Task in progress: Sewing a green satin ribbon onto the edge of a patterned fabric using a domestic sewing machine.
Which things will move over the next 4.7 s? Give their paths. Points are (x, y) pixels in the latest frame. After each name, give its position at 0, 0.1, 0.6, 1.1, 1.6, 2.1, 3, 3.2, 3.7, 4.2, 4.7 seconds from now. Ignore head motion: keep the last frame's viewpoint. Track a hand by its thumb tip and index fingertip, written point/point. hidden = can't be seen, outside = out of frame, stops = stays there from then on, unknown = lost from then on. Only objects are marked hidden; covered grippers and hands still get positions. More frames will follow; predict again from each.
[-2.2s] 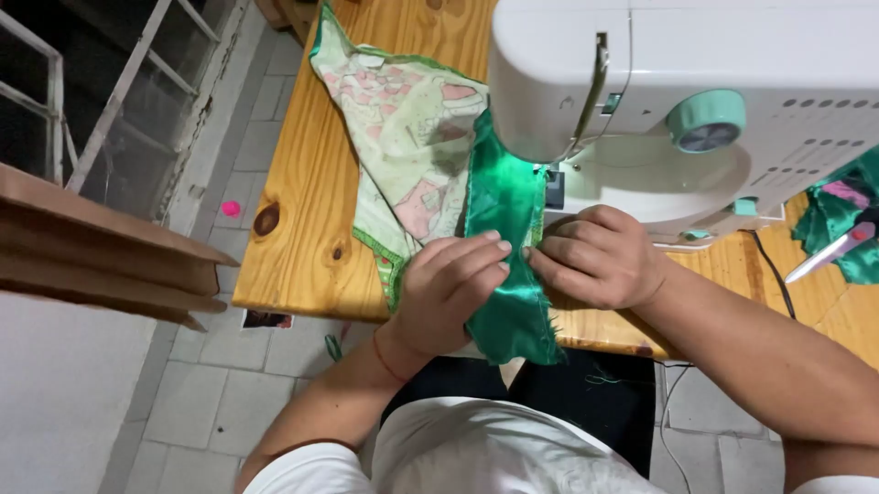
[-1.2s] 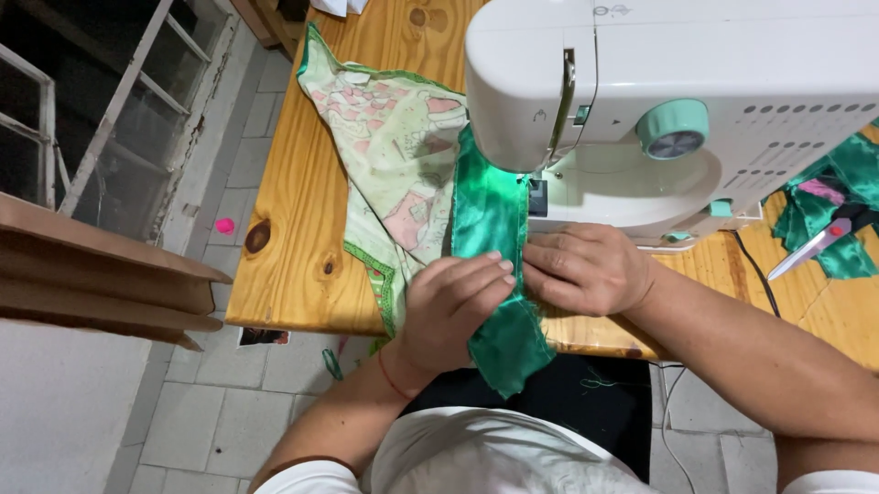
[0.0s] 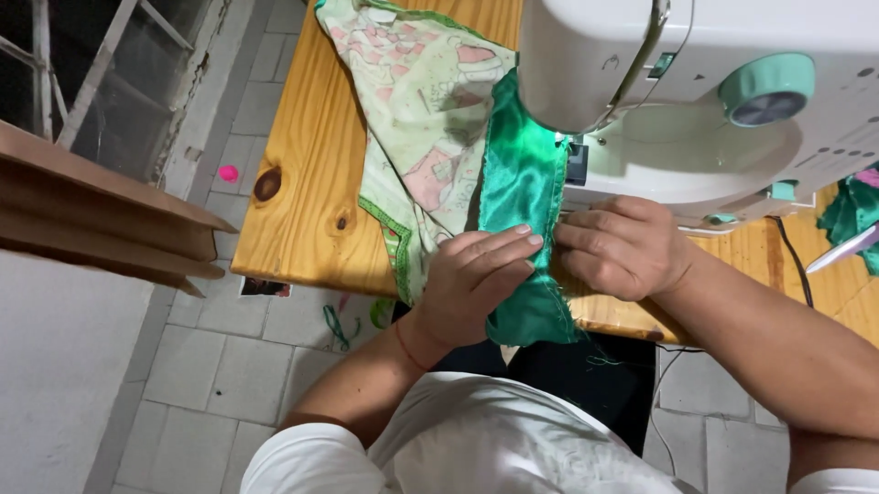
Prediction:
green satin ribbon: (523, 203) (522, 203) (522, 204) (522, 205) (522, 211) (519, 223) stops
patterned fabric with green trim: (426, 123) (425, 124) (425, 124) (425, 125) (424, 124) (415, 114) (414, 106) (415, 103) stops
left hand: (522, 281)/(539, 261) (519, 281)/(535, 255) (528, 283)/(539, 264) (531, 290)/(541, 277) (484, 298)/(550, 282) (528, 87)/(524, 95) (549, 73)/(546, 82) (545, 79)/(542, 89) (548, 74)/(546, 87) (546, 68)/(543, 83) (546, 57)/(545, 74)
right hand: (561, 257)/(564, 258) (560, 258)/(564, 263) (559, 256)/(563, 258) (560, 247)/(550, 247) (553, 244)/(556, 252) (542, 235)/(550, 240) (541, 237)/(547, 246) (543, 234)/(549, 243) (547, 229)/(551, 240) (551, 225)/(555, 235) (552, 220)/(553, 230)

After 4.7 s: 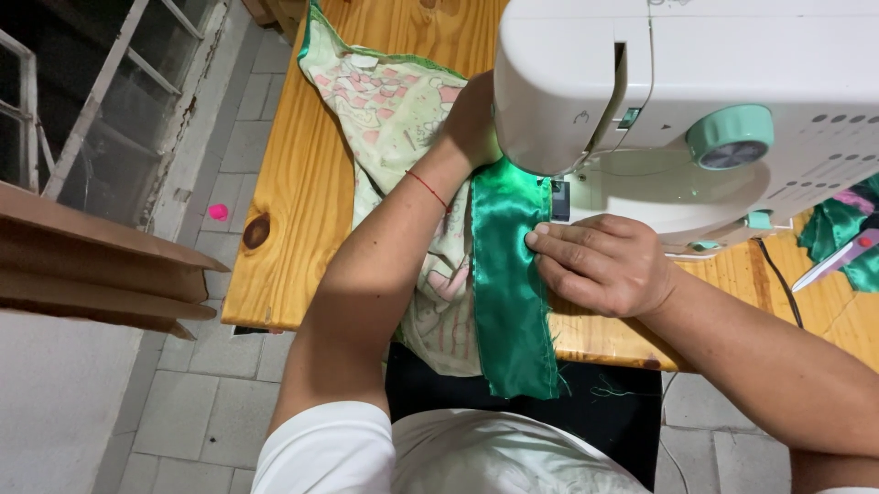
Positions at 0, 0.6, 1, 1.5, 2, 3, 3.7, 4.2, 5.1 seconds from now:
green satin ribbon: (508, 255) (511, 258) (512, 264) (526, 254) (519, 260) (514, 252) (515, 255) stops
patterned fabric with green trim: (398, 145) (398, 142) (389, 144) (416, 171) stops
left hand: (522, 99)/(522, 114) (522, 96)/(522, 112) (490, 147)/(498, 148) (521, 280)/(547, 262) (520, 330)/(540, 299) (519, 337)/(533, 307) (518, 340)/(542, 306) (516, 354)/(547, 318) (514, 357)/(541, 321)
right hand: (538, 259)/(541, 267) (540, 261)/(542, 263) (540, 273)/(541, 266) (554, 296)/(544, 281) (559, 289)/(557, 279) (541, 303)/(526, 293) (541, 331)/(532, 307) (541, 339)/(530, 319) (539, 359)/(527, 338)

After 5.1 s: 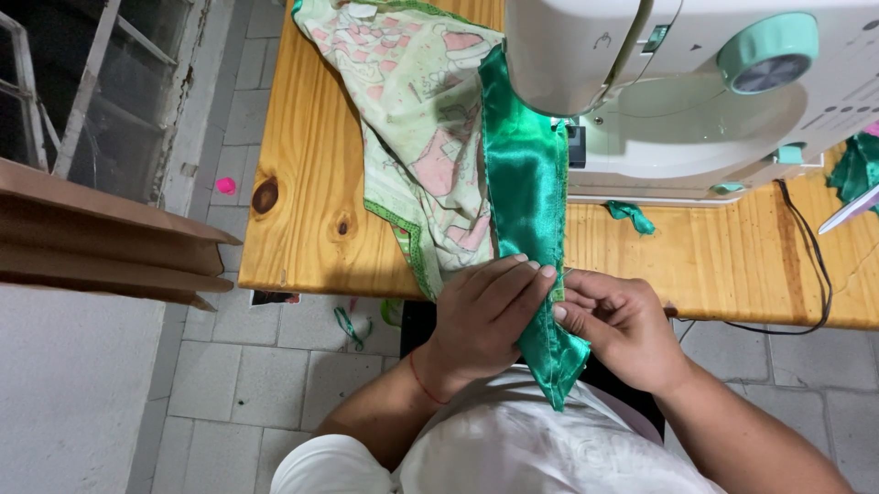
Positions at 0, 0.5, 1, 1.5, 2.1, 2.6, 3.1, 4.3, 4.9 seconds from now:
green satin ribbon: (527, 213) (526, 210) (530, 214) (526, 210) (525, 210) (526, 210) (527, 215) (523, 225) (522, 233)
patterned fabric with green trim: (424, 129) (422, 127) (425, 128) (423, 126) (423, 125) (426, 126) (428, 122) (414, 105) (418, 103)
left hand: (530, 310)/(557, 273) (541, 311)/(552, 273) (548, 292)/(553, 275) (553, 271)/(553, 267) (547, 274)/(549, 265) (549, 278)/(550, 266) (559, 282)/(552, 286) (550, 160)/(548, 164) (548, 158)/(547, 175)
right hand: (553, 314)/(541, 293) (571, 327)/(537, 277) (594, 282)/(572, 268) (574, 184)/(572, 181) (559, 179)/(572, 163) (567, 181)/(555, 169) (569, 202)/(550, 191) (556, 221)/(549, 221) (557, 221)/(549, 220)

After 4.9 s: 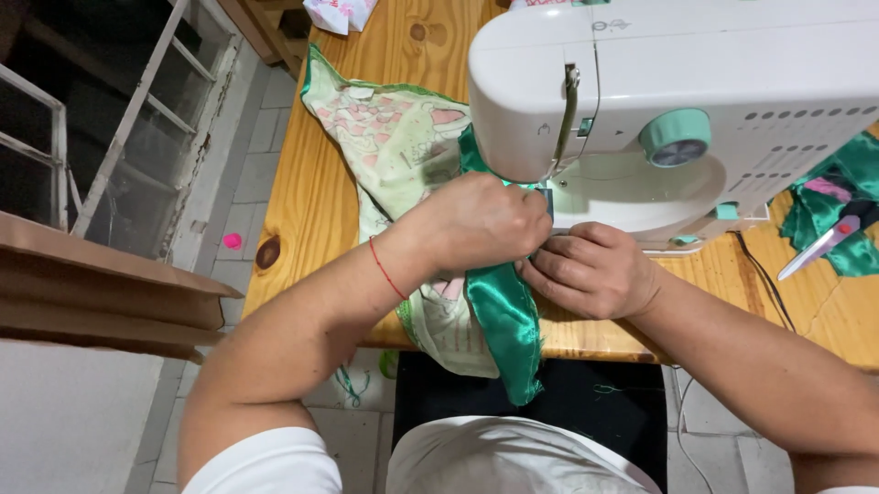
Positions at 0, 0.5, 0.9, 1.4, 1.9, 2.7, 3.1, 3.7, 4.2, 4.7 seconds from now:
green satin ribbon: (500, 281) (497, 283) (498, 285) (499, 273) (497, 264) (497, 259) (496, 258) (496, 255) stops
patterned fabric with green trim: (405, 172) (406, 170) (406, 173) (404, 171) (397, 166) (395, 165) (394, 165) (393, 163) (391, 158) (390, 156)
left hand: (520, 215)/(519, 229) (536, 215)/(531, 221) (531, 216)/(526, 222) (509, 235)/(534, 215) (517, 139)/(501, 134) (524, 140)/(511, 138) (523, 136)/(510, 136) (522, 130)/(509, 132) (519, 126)/(506, 131) (519, 122)/(504, 130)
right hand: (529, 270)/(523, 269) (531, 270)/(524, 270) (528, 271)/(524, 270) (526, 269)/(515, 266) (524, 276)/(514, 265) (524, 270)/(510, 262) (526, 266)/(512, 257) (525, 259)/(511, 251) (524, 257)/(509, 245) (522, 253)/(508, 240)

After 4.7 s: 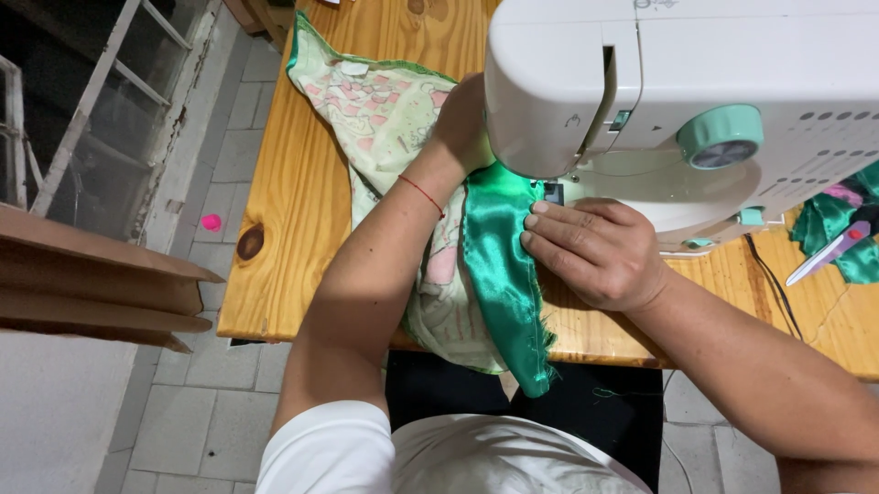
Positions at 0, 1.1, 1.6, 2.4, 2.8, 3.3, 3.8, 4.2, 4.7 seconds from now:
green satin ribbon: (497, 250) (499, 245) (506, 249) (508, 228) (509, 230) (509, 228) (509, 219) (505, 227) (507, 229)
patterned fabric with green trim: (387, 143) (385, 142) (396, 148) (411, 173) (411, 175) (411, 175) (411, 181) stops
left hand: (527, 110)/(510, 118) (524, 101)/(505, 116) (499, 193)/(497, 208) (514, 325)/(523, 282) (546, 314)/(519, 302) (511, 329)/(521, 304) (516, 321)/(517, 304) (517, 328)/(523, 325) (528, 352)/(537, 338)
right hand: (533, 257)/(516, 241) (533, 243)/(520, 231) (539, 281)/(525, 256) (540, 284)/(535, 272) (538, 296)/(534, 275) (522, 312)/(531, 285) (517, 311)/(531, 284) (538, 254)/(530, 243) (544, 260)/(542, 262)

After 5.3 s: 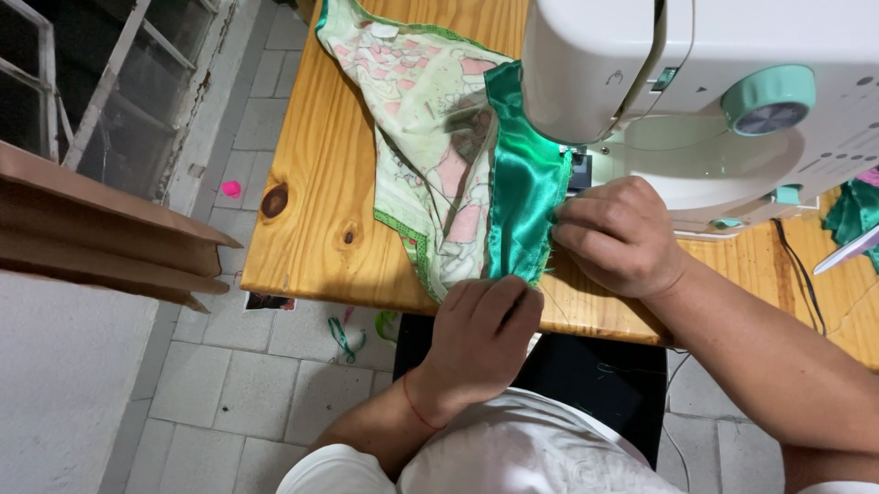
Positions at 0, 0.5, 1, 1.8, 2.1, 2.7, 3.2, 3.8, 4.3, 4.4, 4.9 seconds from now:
green satin ribbon: (525, 189) (526, 190) (523, 190) (525, 191) (528, 188) (525, 217) (526, 214) (523, 214) (522, 210) (521, 208) (523, 201)
patterned fabric with green trim: (435, 137) (435, 138) (433, 138) (435, 138) (438, 136) (414, 96) (429, 100) (423, 99) (423, 99) (421, 97) (422, 91)
left hand: (530, 298)/(538, 299) (521, 297)/(536, 294) (526, 295)/(537, 294) (547, 313)/(557, 308) (542, 292)/(560, 286) (509, 109)/(509, 89) (551, 93)/(563, 82) (546, 101)/(556, 92) (547, 95)/(556, 86) (547, 90)/(556, 82) (544, 87)/(553, 76)
right hand: (556, 229)/(557, 235) (553, 232)/(547, 231) (547, 258)/(539, 256) (551, 260)/(537, 254) (548, 264)/(541, 262) (556, 259)/(547, 256) (550, 250)/(543, 248) (552, 247)/(542, 241) (555, 247)/(544, 235) stops

